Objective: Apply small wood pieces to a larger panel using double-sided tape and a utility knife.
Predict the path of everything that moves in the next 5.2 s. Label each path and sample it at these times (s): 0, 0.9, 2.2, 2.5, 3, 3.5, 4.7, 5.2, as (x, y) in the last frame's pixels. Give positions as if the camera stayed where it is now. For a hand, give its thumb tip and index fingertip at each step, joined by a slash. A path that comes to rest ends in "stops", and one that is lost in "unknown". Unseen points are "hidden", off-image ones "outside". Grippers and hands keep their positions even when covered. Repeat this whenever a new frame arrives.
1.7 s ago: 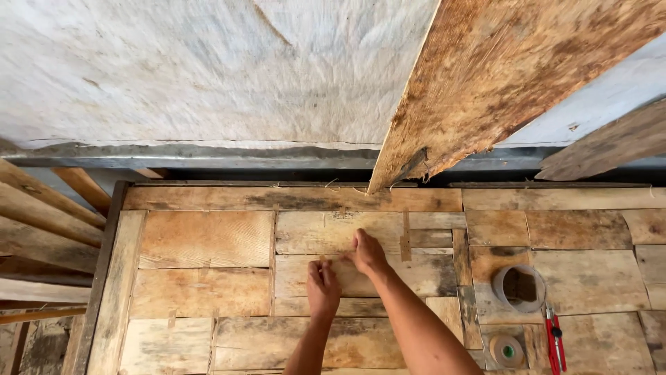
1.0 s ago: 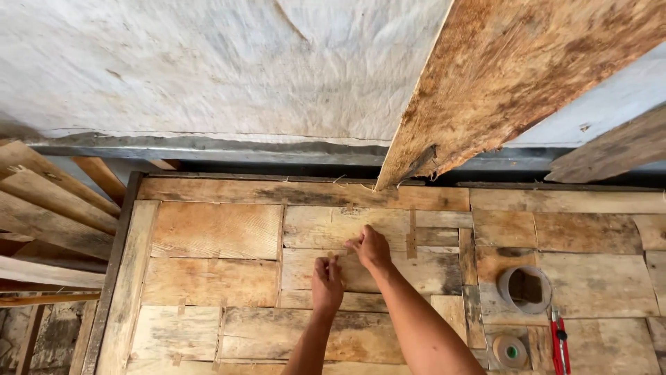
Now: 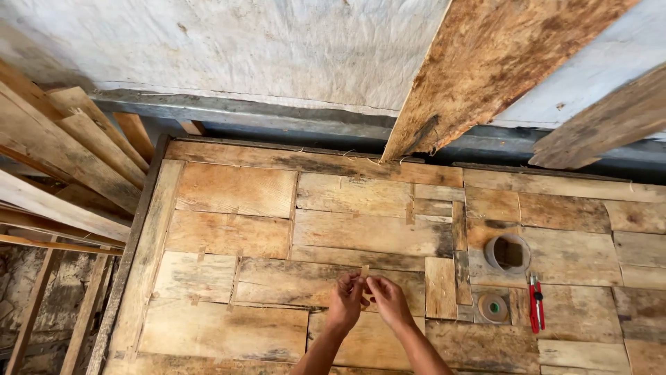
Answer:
strip of brown paper tape: (364, 273) (439, 319) (518, 270) (514, 259) (510, 254) (500, 265) (396, 284) (340, 260)
left hand: (361, 278)/(366, 275) (436, 327)/(430, 331) (510, 279)/(501, 290) (508, 268)/(501, 279) (504, 266)/(499, 278) (500, 275)/(493, 286) (401, 288)/(401, 292) (343, 265)/(345, 264)
right hand: (370, 280)/(364, 280) (437, 320)/(438, 324) (528, 264)/(527, 268) (523, 253)/(528, 252) (503, 258)/(546, 237) (503, 253)/(540, 238) (445, 282)/(440, 278) (374, 255)/(374, 251)

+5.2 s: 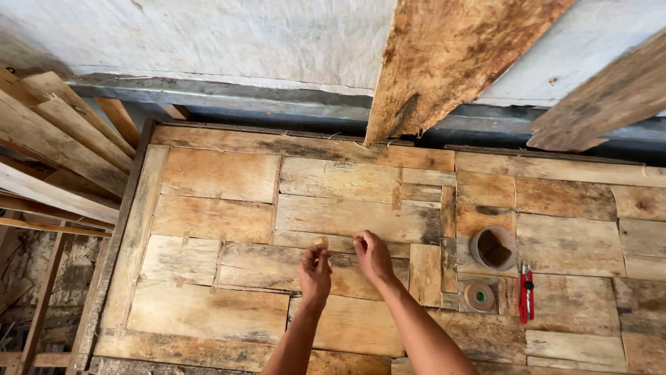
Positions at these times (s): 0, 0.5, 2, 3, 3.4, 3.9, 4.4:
strip of brown paper tape: (322, 245) (330, 234) (337, 245) stops
left hand: (324, 250)/(326, 249) (329, 238)/(332, 239) (335, 255)/(336, 263) (334, 248)/(331, 260) (338, 251)/(334, 259) (339, 251)/(334, 257) (339, 251)/(336, 254)
right hand: (355, 240)/(356, 236) (346, 234)/(352, 233) (340, 228)/(356, 233) (337, 230)/(357, 233) (337, 235)/(357, 236) stops

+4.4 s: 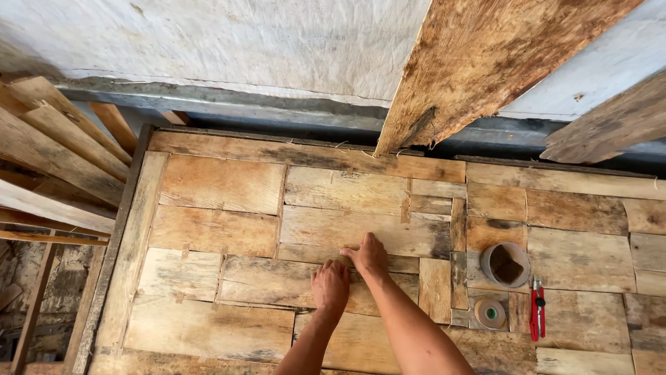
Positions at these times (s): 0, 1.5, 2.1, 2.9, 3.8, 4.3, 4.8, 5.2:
strip of brown paper tape: (344, 260) (343, 258) (341, 260) (333, 252) (326, 248) (321, 245) (328, 282) (330, 286)
left hand: (346, 268)/(342, 271) (342, 274)/(344, 258) (341, 270)/(337, 272) (331, 260)/(331, 263) (323, 252)/(323, 253) (318, 250)/(319, 255) (323, 289)/(322, 286) (327, 291)/(325, 286)
right hand: (340, 251)/(363, 246) (339, 252)/(363, 250) (341, 249)/(362, 251) (345, 242)/(362, 245) (341, 245)/(367, 243) (350, 245)/(365, 249) (350, 307)/(351, 286) (355, 313)/(352, 288)

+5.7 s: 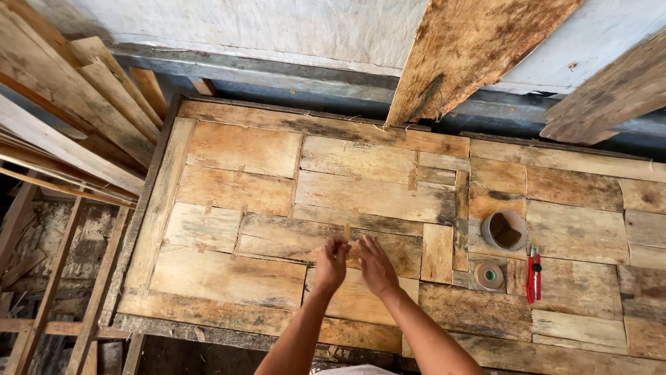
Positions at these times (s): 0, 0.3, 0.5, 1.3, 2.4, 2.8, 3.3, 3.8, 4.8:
strip of brown paper tape: (347, 234) (371, 251) (393, 259) (481, 265) (525, 237) (520, 223) (517, 226) (499, 236) (487, 251)
left hand: (344, 244)/(346, 244) (370, 256)/(371, 245) (393, 261)/(394, 252) (463, 278)/(454, 283) (511, 249)/(501, 257) (505, 234)/(493, 243) (505, 235)/(492, 244) (496, 247)/(485, 258) (478, 263)/(474, 266)
right hand: (361, 258)/(358, 238) (379, 250)/(375, 246) (398, 260)/(392, 260) (491, 263)/(488, 264) (521, 236)/(522, 239) (527, 224)/(546, 210) (509, 228)/(554, 207) (503, 225)/(537, 214) (499, 235)/(501, 237)

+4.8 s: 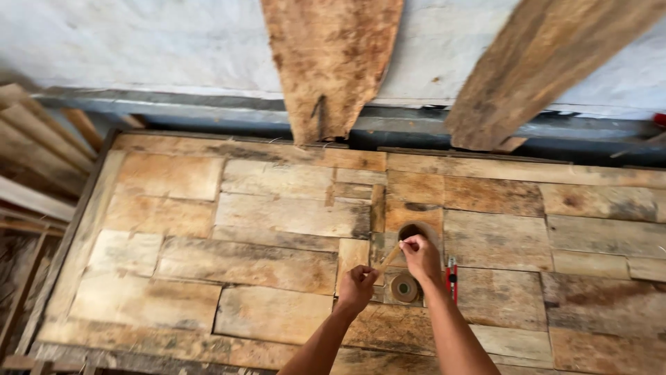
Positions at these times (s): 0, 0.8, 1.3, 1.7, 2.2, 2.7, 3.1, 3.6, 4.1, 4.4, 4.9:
strip of brown paper tape: (388, 258) (288, 278) (254, 272) (263, 278) (264, 277) (264, 276) (266, 274) (264, 264) stops
left hand: (376, 272)/(375, 275) (280, 293)/(279, 298) (242, 283)/(239, 282) (255, 246)/(254, 238) (258, 245)/(261, 246) (250, 242)/(250, 245) (256, 259)/(255, 249) stops
right hand: (399, 242)/(404, 244) (298, 256)/(304, 256) (271, 261)/(276, 260) (270, 258)/(274, 259) (269, 263)/(274, 261) (269, 263)/(275, 261) (271, 259)/(276, 258) (266, 247)/(271, 247) (265, 241)/(270, 240) stops

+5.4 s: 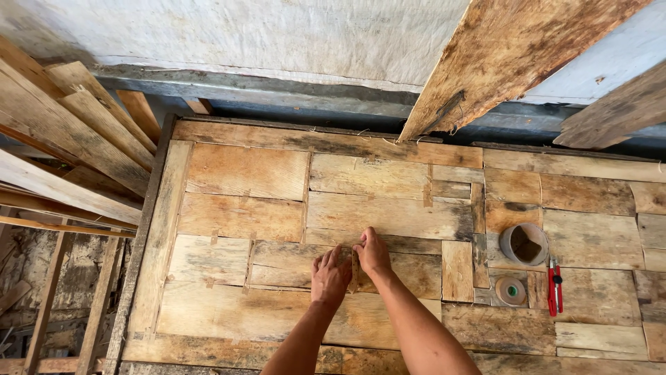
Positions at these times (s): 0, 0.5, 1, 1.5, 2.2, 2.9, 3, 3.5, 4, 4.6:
left hand: (349, 271)/(350, 255) (349, 269)/(351, 256) (349, 270)/(351, 257) (347, 269)/(349, 256) (349, 266)/(344, 251) (348, 267)/(342, 254) (348, 269)/(343, 257) (350, 265)/(348, 271) (355, 268)/(352, 275) (378, 282)/(373, 284)
right hand: (355, 245)/(363, 239) (353, 241)/(366, 237) (354, 244)/(368, 239) (353, 249)/(366, 241) (367, 228)/(367, 237) (356, 242)/(368, 238) (354, 241)/(364, 239) (350, 253)/(364, 239) stops

